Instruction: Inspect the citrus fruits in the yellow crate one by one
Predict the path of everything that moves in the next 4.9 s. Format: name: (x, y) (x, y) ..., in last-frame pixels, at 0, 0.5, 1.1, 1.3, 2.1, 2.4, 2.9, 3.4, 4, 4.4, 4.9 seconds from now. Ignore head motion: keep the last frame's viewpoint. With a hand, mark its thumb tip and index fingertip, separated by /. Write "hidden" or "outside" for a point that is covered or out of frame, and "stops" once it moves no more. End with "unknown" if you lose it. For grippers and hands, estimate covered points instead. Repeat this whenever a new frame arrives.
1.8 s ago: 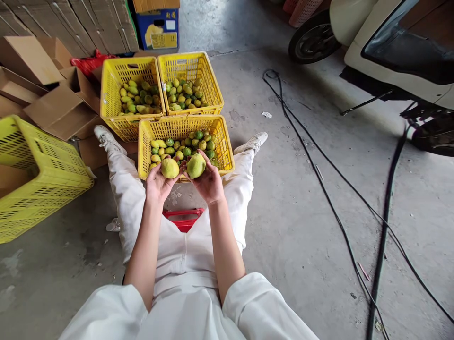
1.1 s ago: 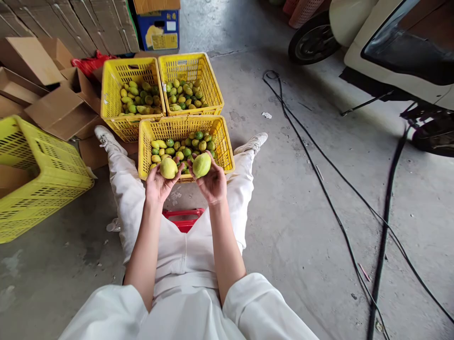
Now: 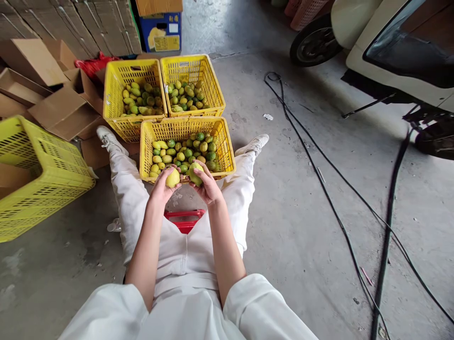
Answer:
yellow lemon: (172, 178) (160, 184) (154, 189) (151, 190) (180, 153) (190, 74) hidden hidden hidden hidden hidden
yellow-green lemon: (196, 173) (193, 188) (177, 173) (156, 111) hidden hidden hidden hidden hidden hidden hidden
yellow lemon: hidden hidden hidden hidden hidden hidden hidden (166, 164) (169, 165) (171, 173) (176, 167)
large yellow-green lemon: hidden hidden hidden hidden hidden hidden hidden hidden (191, 159) (187, 162) (203, 170)
left hand: (174, 168)/(173, 167) (161, 174)/(160, 176) (154, 180)/(153, 181) (153, 181)/(152, 182) (176, 148)/(178, 144) (171, 88)/(177, 89) (166, 167)/(169, 163) (169, 166)/(168, 163) (171, 158)/(172, 160) (166, 168)/(168, 165) (176, 169)/(175, 155)
right hand: (194, 169)/(194, 161) (193, 181)/(194, 182) (176, 163)/(178, 163) (168, 111)/(161, 111) (196, 171)/(198, 178) (197, 173)/(198, 178) (196, 164)/(195, 160) (180, 156)/(177, 157) (192, 151)/(185, 159) (194, 159)/(187, 152) (205, 164)/(204, 159)

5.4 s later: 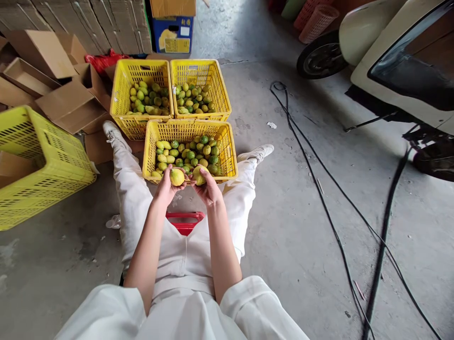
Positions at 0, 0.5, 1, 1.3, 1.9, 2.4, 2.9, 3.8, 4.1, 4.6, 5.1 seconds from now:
large yellow-green lemon: (200, 176) (211, 173) (206, 168) (203, 176) (205, 175) (207, 169) (203, 167) (210, 172) (204, 171) (204, 174) (208, 167)
left hand: (172, 160)/(182, 171) (175, 164)/(174, 170) (175, 166)/(175, 164) (175, 169)/(174, 165) (174, 165)/(172, 165) (175, 167)/(170, 165) (175, 166)/(173, 162) (171, 165)/(172, 164) (176, 167)/(177, 164) (173, 169)/(176, 163) (165, 164)/(173, 160)
right hand: (200, 169)/(200, 165) (213, 166)/(210, 163) (213, 168)/(209, 161) (205, 167)/(203, 167) (209, 168)/(211, 164) (211, 167)/(208, 159) (213, 167)/(210, 157) (215, 164)/(207, 160) (210, 166)/(207, 160) (207, 168)/(206, 162) (216, 167)/(212, 157)

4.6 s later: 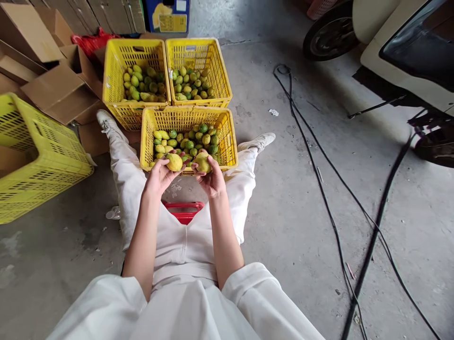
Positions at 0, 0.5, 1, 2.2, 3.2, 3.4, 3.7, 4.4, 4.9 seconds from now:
large yellow-green lemon: (203, 162) (207, 154) (207, 155) (205, 162) (206, 155) (208, 159) (206, 156) (208, 153) (204, 157)
left hand: (171, 158)/(174, 151) (163, 153)/(171, 148) (159, 151)/(168, 144) (164, 152)/(170, 150) (174, 154)/(173, 147) (175, 155)/(175, 147) (172, 157)/(176, 143) (169, 155)/(176, 147) (166, 154)/(172, 145)
right hand: (207, 155)/(205, 149) (216, 155)/(212, 144) (220, 153)/(214, 143) (211, 152)/(206, 147) (215, 151)/(211, 143) (212, 154)/(215, 146) (217, 153)/(213, 142) (217, 153)/(212, 142) (215, 154)/(210, 145)

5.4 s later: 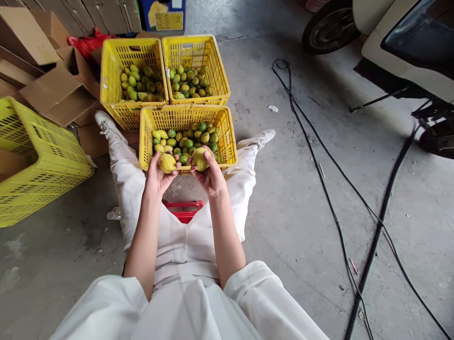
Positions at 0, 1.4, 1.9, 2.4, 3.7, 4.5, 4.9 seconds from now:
yellow lemon: (167, 163) (176, 160) (170, 168) (157, 176) (175, 173) hidden hidden
large yellow-green lemon: (200, 159) (200, 161) (194, 170) (189, 185) hidden hidden hidden
left hand: (161, 150)/(169, 152) (169, 153)/(174, 145) (174, 160)/(171, 157) (156, 169)/(157, 169) (173, 166)/(175, 162) (177, 146)/(174, 150) (177, 172)/(171, 175)
right hand: (205, 152)/(205, 148) (204, 152)/(201, 150) (194, 162)/(194, 161) (194, 178)/(191, 180) (188, 168)/(193, 169) (193, 172)/(194, 169) (197, 169)/(192, 168)

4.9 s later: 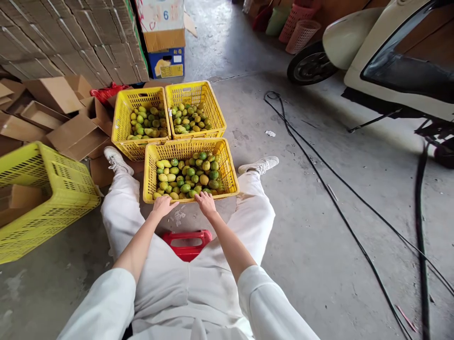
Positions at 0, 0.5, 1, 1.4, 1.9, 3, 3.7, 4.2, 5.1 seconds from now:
round green lemon: hidden hidden hidden hidden (180, 197) (171, 192) (170, 193) (172, 196) (166, 190)
yellow plastic crate of citrus: (189, 171) (188, 181) stops
left hand: (179, 203)/(173, 206) (177, 209)/(171, 215) (184, 208)/(185, 199) (189, 203)/(189, 195) (182, 193)/(176, 192) (163, 192)/(170, 180) (159, 190)/(168, 182) (165, 191)/(173, 184) (157, 189)/(164, 180)
right hand: (199, 199)/(195, 198) (196, 211)/(197, 210) (193, 210)/(193, 202) (192, 202)/(194, 194) (206, 183)/(202, 188) (211, 190)/(205, 186) stops

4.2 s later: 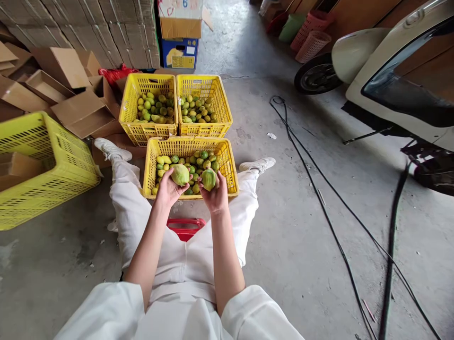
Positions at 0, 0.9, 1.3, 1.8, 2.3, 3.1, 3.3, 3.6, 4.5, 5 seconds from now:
round green lemon: (180, 175) (174, 170) (175, 177) (175, 183) (181, 177) (179, 180) (184, 178) (180, 170) (181, 177) (184, 175)
oval green-yellow lemon: (209, 178) (209, 174) (204, 179) (205, 186) (208, 178) (218, 179) (208, 182) (212, 173) (220, 177) (214, 170)
left hand: (174, 168)/(182, 163) (166, 168)/(173, 160) (169, 169)/(176, 170) (173, 170)/(179, 173) (175, 169)/(181, 169) (176, 167)/(184, 171) (176, 169)/(185, 168) (172, 164)/(180, 162) (183, 173)/(184, 164) (180, 168)/(183, 163)
right hand: (214, 172)/(209, 168) (215, 173)/(211, 167) (212, 172)/(207, 170) (204, 178)/(204, 175) (213, 174)/(210, 169) (220, 172)/(218, 169) (212, 172)/(209, 171) (220, 171)/(214, 163) (220, 172)/(220, 166) (222, 172)/(220, 160)

